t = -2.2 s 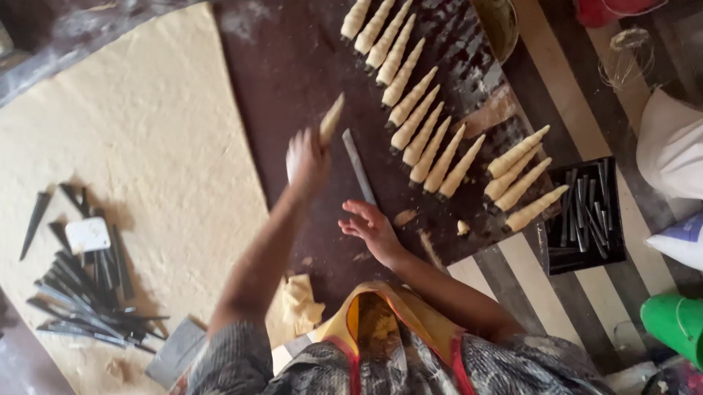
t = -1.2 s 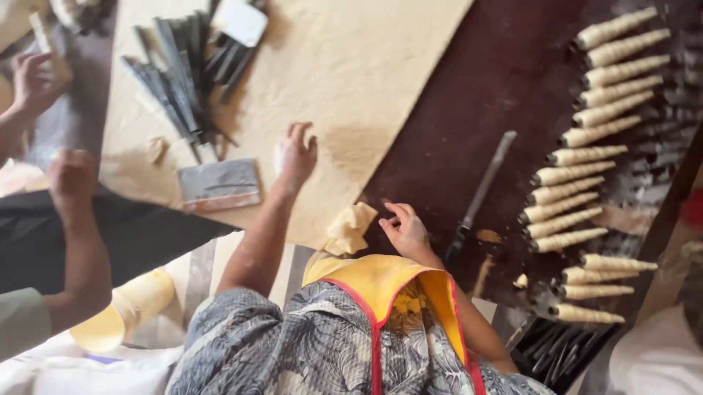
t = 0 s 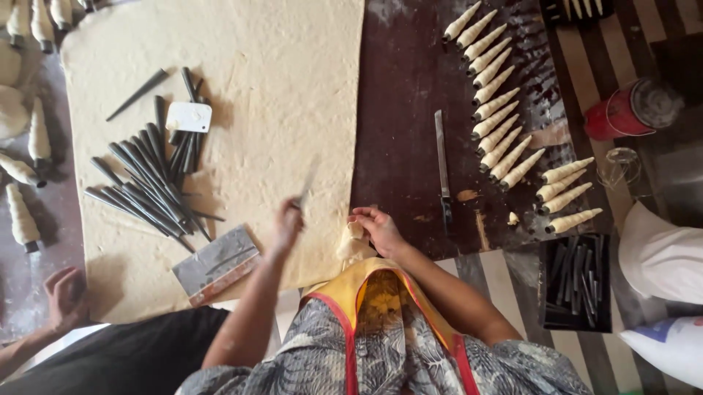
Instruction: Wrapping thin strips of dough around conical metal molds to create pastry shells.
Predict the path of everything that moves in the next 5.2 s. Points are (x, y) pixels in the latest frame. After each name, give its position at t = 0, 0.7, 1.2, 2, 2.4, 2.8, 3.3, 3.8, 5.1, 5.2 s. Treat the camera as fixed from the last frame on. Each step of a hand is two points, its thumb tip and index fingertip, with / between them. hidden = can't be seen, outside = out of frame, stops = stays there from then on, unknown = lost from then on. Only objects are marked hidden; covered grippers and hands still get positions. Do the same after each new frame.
conical metal mold: (306, 184) (358, 186) (351, 209) (349, 206) (342, 212) (349, 212) (376, 197) (383, 200) (385, 200) (381, 208)
strip of dough: (351, 242) (349, 243) (362, 237) (364, 238) (363, 234) (361, 237) (366, 237) (381, 236) stops
left hand: (297, 209)/(300, 198) (356, 210)/(350, 209) (341, 222)/(339, 211) (337, 224)/(336, 211) (335, 231)/(339, 221) (338, 236)/(338, 219) (354, 229)/(365, 219) (358, 228)/(365, 220) (362, 222)/(360, 218) (362, 220)/(364, 218)
right hand: (358, 216)/(354, 212) (364, 213)/(352, 202) (375, 197)/(369, 191) (373, 194)/(365, 188) (371, 186)/(363, 178) (379, 191)/(364, 183) (391, 187)/(376, 174) (397, 189)/(385, 176) (383, 206)/(374, 195) (386, 204)/(377, 195)

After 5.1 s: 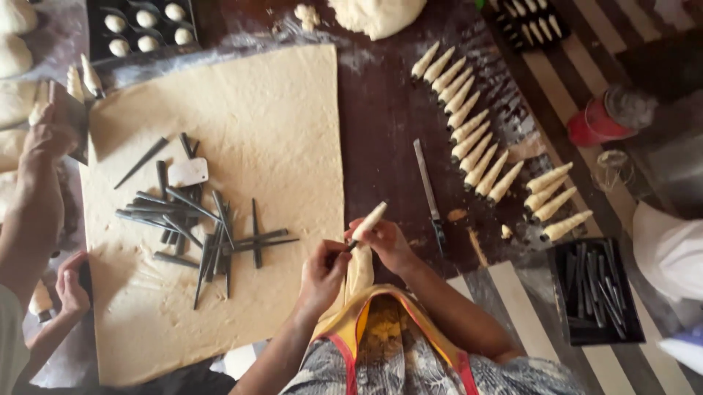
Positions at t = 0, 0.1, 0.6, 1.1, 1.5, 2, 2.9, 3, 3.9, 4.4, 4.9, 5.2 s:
conical metal mold: (364, 228) (361, 236) (377, 229) (380, 227) (382, 227) (380, 231) (388, 226) (388, 225) (385, 220) (385, 215) (378, 218) (346, 240)
strip of dough: (360, 269) (362, 266) (363, 272) (363, 268) (361, 268) (360, 272) (361, 273) (364, 270) (363, 271) (359, 275) (356, 274) (337, 292)
left hand: (345, 252)/(344, 248) (344, 250)/(346, 248) (345, 248)/(349, 242) (342, 242)/(349, 240) (344, 243)/(349, 243) (342, 242)/(348, 244) (347, 240)/(347, 239) (347, 242)/(347, 240) (346, 241)/(344, 240) (346, 242)/(345, 242) (346, 245)/(337, 240) (344, 253)/(334, 235)
right hand: (362, 234)/(354, 225) (365, 231)/(357, 224) (374, 234)/(366, 223) (372, 234)/(367, 222) (366, 240)/(361, 227) (364, 244)/(358, 233) (366, 242)/(358, 227) (366, 240)/(361, 225) (361, 242)/(356, 227) (363, 242)/(354, 228) (355, 246)/(351, 232) (334, 269)/(331, 257)

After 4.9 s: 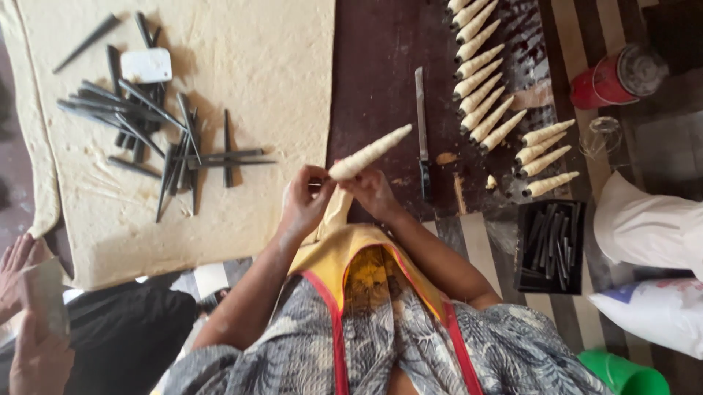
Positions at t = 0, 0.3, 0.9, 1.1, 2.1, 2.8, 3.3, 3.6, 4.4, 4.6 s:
conical metal mold: (368, 155) (330, 176) (294, 146) (317, 116) outside outside hidden hidden hidden hidden
conical metal mold: (231, 155) (231, 155) (231, 155) (231, 155) (231, 155) (176, 154) (199, 162) (212, 148) (365, 174) (374, 172)
strip of dough: (336, 211) (315, 227) (292, 201) (290, 190) (290, 190) (324, 194) (338, 183) (338, 181) (345, 197) (344, 195)
left hand: (333, 182)/(323, 176) (328, 190)/(319, 169) (292, 159)/(280, 145) (325, 132)/(309, 113) outside (219, 161)/(214, 149) (231, 160)/(233, 157) (247, 158)/(231, 150) (318, 194)/(319, 183) (322, 194)/(321, 180)
right hand: (341, 183)/(337, 168) (316, 205)/(314, 192) (296, 169)/(288, 158) (321, 148)/(312, 147) (404, 114)/(398, 108) (330, 169)/(338, 160) (350, 143)/(351, 128) (356, 147)/(346, 145) (368, 160)/(361, 158) (369, 158)/(363, 149)

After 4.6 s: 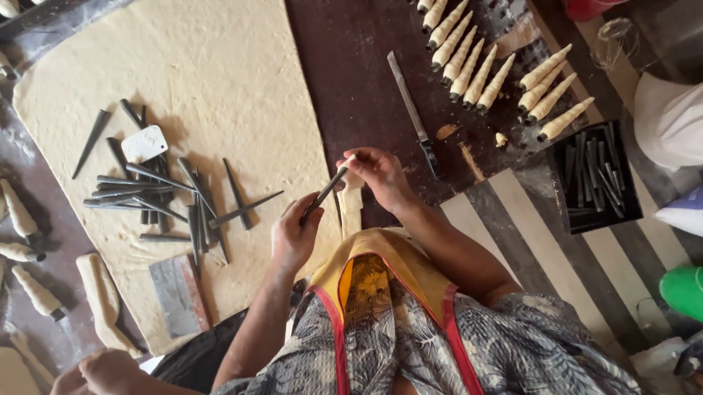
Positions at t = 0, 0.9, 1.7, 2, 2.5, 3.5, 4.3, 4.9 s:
conical metal mold: (326, 191) (336, 186) (344, 174) (346, 178) (349, 179) (356, 170) (359, 162) (361, 158)
strip of dough: (350, 201) (349, 202) (337, 212) (334, 218) (330, 216) (330, 219) (324, 225) (318, 225)
left hand: (320, 211)/(317, 197) (321, 213)/(330, 208) (322, 211)/(319, 211) (317, 211)/(313, 207) (319, 210)/(318, 204) (306, 202)/(310, 203) (314, 198)/(313, 195) (309, 193)/(315, 193)
right hand: (354, 162)/(347, 155) (355, 164)/(341, 159) (343, 173)/(325, 158) (339, 178)/(323, 169) (341, 181)/(325, 171) (339, 190)/(327, 175) (334, 191)/(323, 176) (331, 188)/(322, 175)

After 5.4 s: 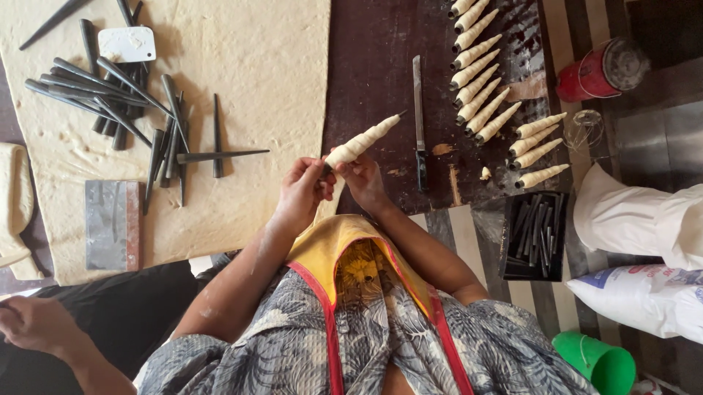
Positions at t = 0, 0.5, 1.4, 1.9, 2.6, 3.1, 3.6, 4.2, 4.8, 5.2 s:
conical metal mold: (360, 143) (365, 141) (361, 160) (339, 139) (360, 116) (418, 44) outside stops
conical metal mold: (222, 155) (222, 155) (222, 155) (222, 155) (222, 155) (222, 155) (222, 155) (222, 155) (240, 125) (330, 134)
strip of dough: (331, 199) (333, 198) (330, 207) (321, 210) (297, 190) (297, 190) (316, 166) (336, 142) (335, 133) (334, 129)
left hand: (317, 163)/(322, 164) (321, 166)/(321, 164) (327, 171)/(312, 153) (315, 167)/(313, 153) (338, 158)/(324, 137) (359, 94)/(354, 80) (358, 87)/(350, 50) (277, 162)/(271, 156) (235, 134)/(234, 131) (346, 165)/(341, 155)
right hand: (339, 165)/(331, 155) (339, 167)/(332, 153) (326, 179)/(322, 174) (317, 189)/(314, 187) (330, 168)/(323, 163) (374, 159)/(376, 144) (390, 158)/(385, 153) (337, 132)/(343, 127) (360, 131)/(352, 124) (361, 144)/(356, 128)

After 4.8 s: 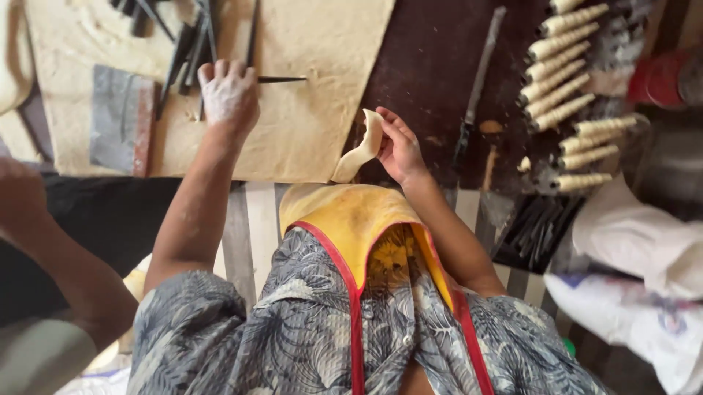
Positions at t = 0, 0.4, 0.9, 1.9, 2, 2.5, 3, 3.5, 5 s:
conical metal mold: (259, 79) (354, 115) (388, 114) (456, 125) (464, 138) (468, 130) (450, 162) (439, 193) (460, 177)
strip of dough: (362, 147) (362, 147) (384, 131) (433, 155) (425, 169) (451, 169) (441, 177) (458, 183) (446, 186)
left hand: (252, 85)/(251, 82) (361, 154)/(359, 140) (386, 147)/(384, 140) (405, 144)/(403, 132) (407, 145)/(402, 132) (390, 135)/(394, 121) (372, 155)/(380, 142) (372, 165)/(378, 166) (370, 158)/(376, 153)
right hand: (386, 120)/(379, 109) (384, 138)/(383, 119) (374, 155)/(367, 133) (404, 145)/(398, 135) (398, 149)/(393, 142) (415, 137)/(408, 129) (406, 146)/(400, 137) (421, 138)/(415, 119) (413, 144)/(405, 124)

